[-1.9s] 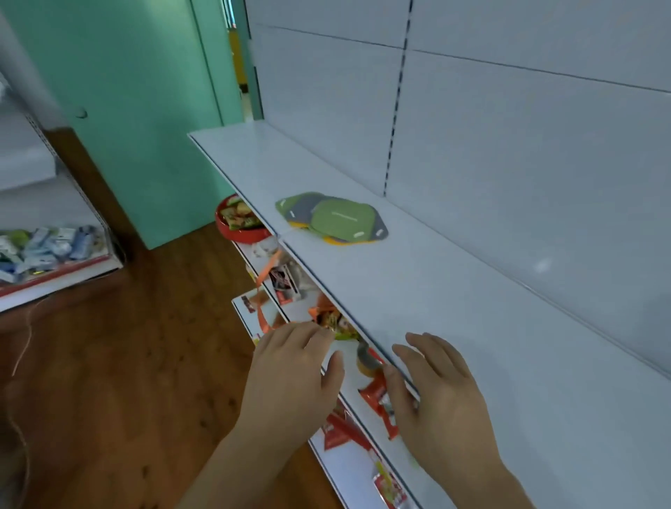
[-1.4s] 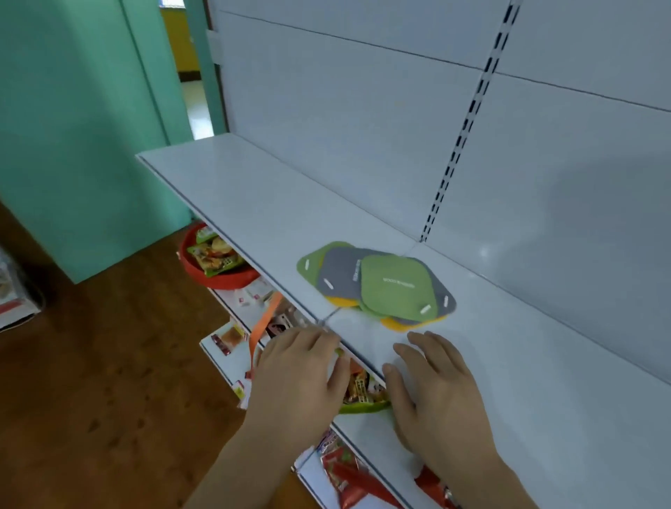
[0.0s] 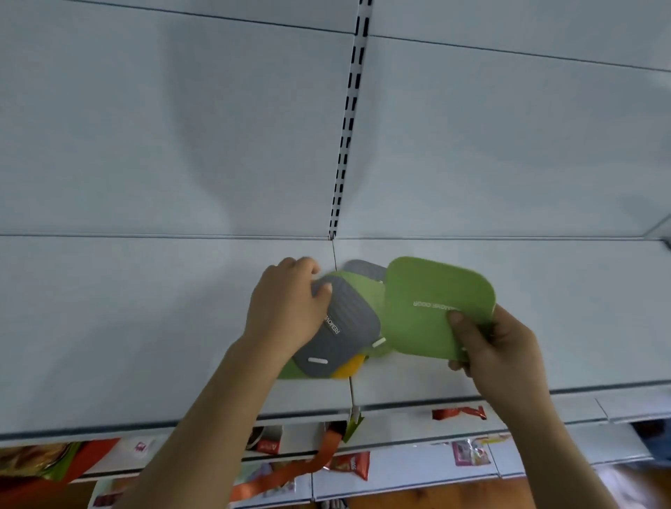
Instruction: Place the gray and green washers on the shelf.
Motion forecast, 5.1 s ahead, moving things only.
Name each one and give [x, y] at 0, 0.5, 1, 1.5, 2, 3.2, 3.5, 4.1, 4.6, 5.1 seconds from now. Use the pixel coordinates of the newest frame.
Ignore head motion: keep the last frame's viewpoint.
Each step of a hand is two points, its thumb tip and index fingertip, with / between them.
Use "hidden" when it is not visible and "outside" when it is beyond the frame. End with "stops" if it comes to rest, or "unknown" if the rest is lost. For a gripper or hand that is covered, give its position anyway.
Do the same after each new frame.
green square silicone washer: [438, 307] [428, 322] [472, 331] outside outside outside outside outside stops
gray square silicone washer: [335, 325] [332, 325] [367, 275] [628, 355] outside outside outside stops
left hand: [326, 286]/[316, 280] [314, 307]/[305, 306] [339, 264]/[350, 260] [584, 328]/[626, 327] outside outside outside/[670, 258] outside outside outside
right hand: [459, 316]/[453, 320] [447, 330]/[441, 330] [497, 340]/[491, 345] outside outside outside outside outside outside outside

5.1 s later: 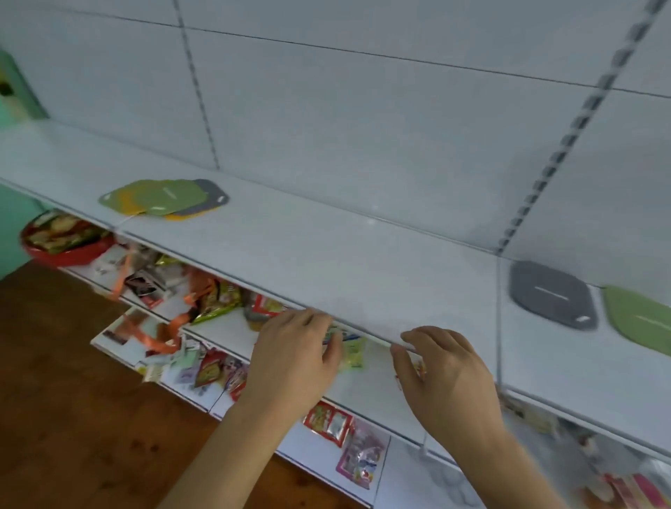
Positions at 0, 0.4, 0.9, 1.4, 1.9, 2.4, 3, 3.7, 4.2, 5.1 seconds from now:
green square silicone washer: [170, 195] [170, 195] [170, 195] [170, 195] [165, 187] [135, 175] [140, 162] [254, 275] [435, 333] [514, 248]
gray square silicone washer: [211, 196] [211, 196] [211, 196] [211, 196] [211, 196] [201, 206] [181, 192] [241, 367] [494, 487] [547, 284]
left hand: [336, 334]/[330, 333] [196, 297]/[198, 304] [118, 216]/[123, 225] [159, 194]/[154, 191] [160, 175]/[161, 170] [126, 177]/[135, 168] [139, 158]/[149, 152] [261, 264]/[271, 260] [427, 318]/[444, 318] [485, 249]/[491, 240]
right hand: [403, 352]/[407, 347] [258, 289]/[269, 288] [178, 227]/[191, 229] [171, 221]/[173, 223] [175, 222]/[181, 221] [189, 204]/[223, 197] [190, 192]/[186, 192] [252, 379]/[250, 373] outside [566, 290]/[570, 294]

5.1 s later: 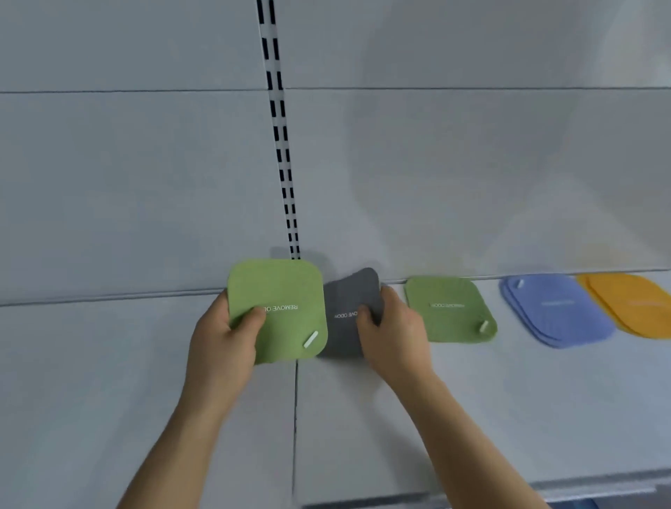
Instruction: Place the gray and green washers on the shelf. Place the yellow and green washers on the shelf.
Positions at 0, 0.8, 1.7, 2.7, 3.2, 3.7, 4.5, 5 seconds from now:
green square silicone washer: [277, 310] [440, 314] [446, 304] [438, 295] stops
left hand: [260, 309]/[264, 295] [423, 316]/[425, 299] [438, 321]/[417, 292] outside outside outside outside outside
right hand: [368, 310]/[373, 313] [503, 416]/[504, 407] [527, 416]/[520, 404] outside outside outside outside outside

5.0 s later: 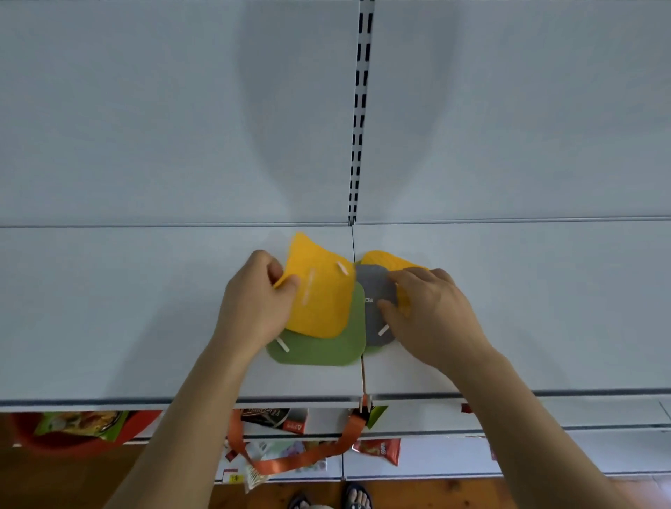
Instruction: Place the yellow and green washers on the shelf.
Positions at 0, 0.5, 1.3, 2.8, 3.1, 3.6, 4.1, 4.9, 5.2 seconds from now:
yellow square silicone washer: [315, 288] [272, 287] [370, 281] outside outside outside outside outside outside
green square silicone washer: [320, 341] [313, 320] [461, 323] outside outside outside outside stops
left hand: [291, 277]/[278, 280] [253, 282]/[256, 272] [345, 270]/[346, 255] outside outside outside outside outside outside
right hand: [387, 305]/[392, 290] [336, 320]/[351, 277] [503, 334]/[498, 326] outside outside outside outside outside outside

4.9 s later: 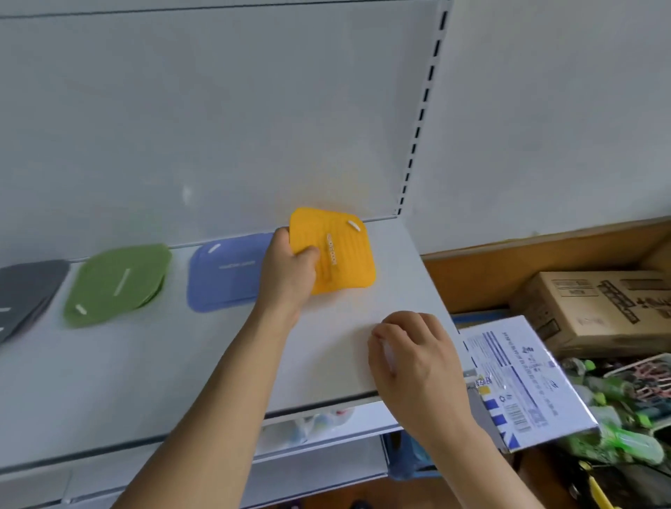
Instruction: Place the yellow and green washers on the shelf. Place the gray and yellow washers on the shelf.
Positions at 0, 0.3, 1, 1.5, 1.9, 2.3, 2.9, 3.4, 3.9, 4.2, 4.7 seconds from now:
left hand: [313, 251]/[311, 242] [330, 260]/[305, 222] [213, 395]/[214, 364] outside outside outside outside outside outside outside outside
right hand: [381, 339]/[380, 342] [380, 342]/[380, 341] [244, 395]/[249, 390] outside outside outside outside outside outside outside outside

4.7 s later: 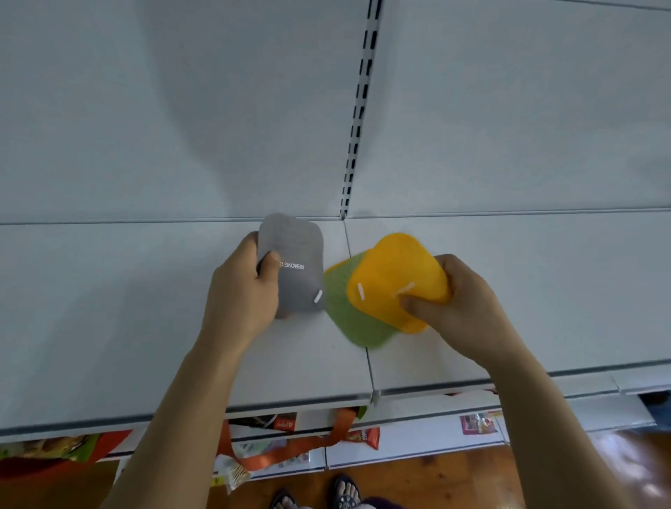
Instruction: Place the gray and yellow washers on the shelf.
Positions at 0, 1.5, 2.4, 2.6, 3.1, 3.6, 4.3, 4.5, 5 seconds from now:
gray square silicone washer: [290, 264] outside outside outside outside stops
yellow square silicone washer: [398, 283] outside outside outside outside outside outside outside outside
left hand: [269, 253]/[273, 243] outside outside outside outside outside outside outside outside
right hand: [405, 303]/[420, 279] outside outside outside outside outside outside outside outside

